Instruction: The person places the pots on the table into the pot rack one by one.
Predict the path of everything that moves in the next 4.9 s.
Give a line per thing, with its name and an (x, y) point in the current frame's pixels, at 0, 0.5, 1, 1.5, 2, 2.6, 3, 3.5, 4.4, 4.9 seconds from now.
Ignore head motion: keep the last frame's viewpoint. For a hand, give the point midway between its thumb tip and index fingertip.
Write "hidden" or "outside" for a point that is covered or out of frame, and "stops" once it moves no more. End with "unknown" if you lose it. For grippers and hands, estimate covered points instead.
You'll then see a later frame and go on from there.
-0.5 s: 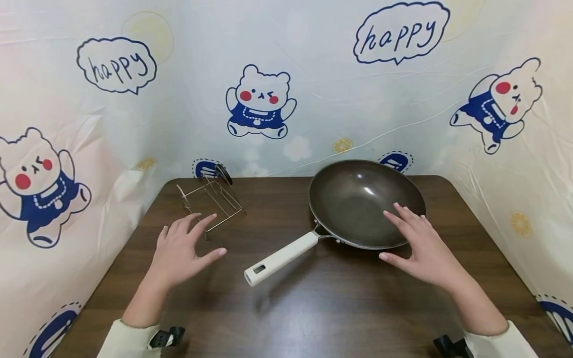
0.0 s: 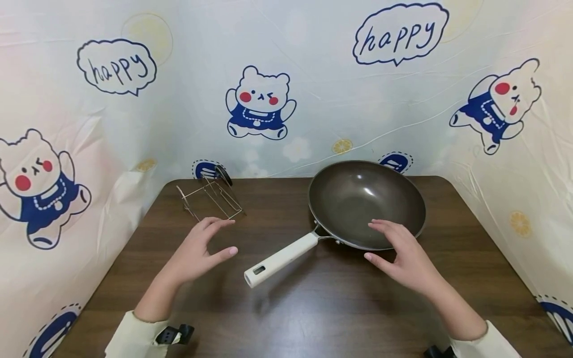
white wok with dark interior and white handle: (361, 208) (361, 208) (361, 208) (361, 208) (361, 207) (360, 207) (369, 209) (376, 200) (357, 172) (346, 166)
left hand: (225, 236) (239, 238) (262, 248) (269, 261) (270, 266) (268, 278) (265, 279) (270, 284) (291, 278) (291, 281)
right hand: (360, 241) (343, 246) (323, 257) (305, 268) (295, 251) (289, 252) (288, 253) (292, 255) (296, 253) (299, 248)

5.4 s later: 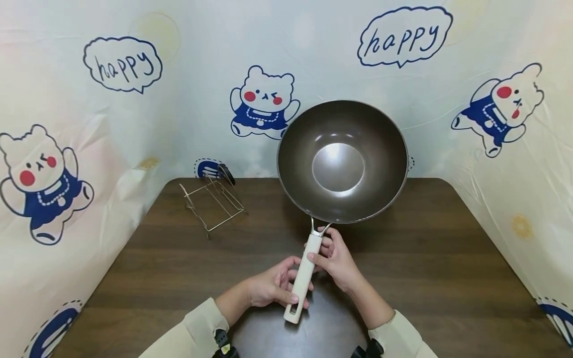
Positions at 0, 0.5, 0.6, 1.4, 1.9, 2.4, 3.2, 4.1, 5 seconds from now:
white wok with dark interior and white handle: (340, 168) (325, 158) (323, 157) (288, 141) (267, 134) (249, 136) (213, 128) (177, 138) (180, 159)
left hand: (296, 284) (295, 281) (294, 281) (283, 270) (276, 261) (270, 261) (253, 256) (240, 254) (244, 259)
right hand: (305, 244) (299, 241) (297, 242) (278, 234) (267, 228) (257, 228) (236, 223) (218, 227) (221, 233)

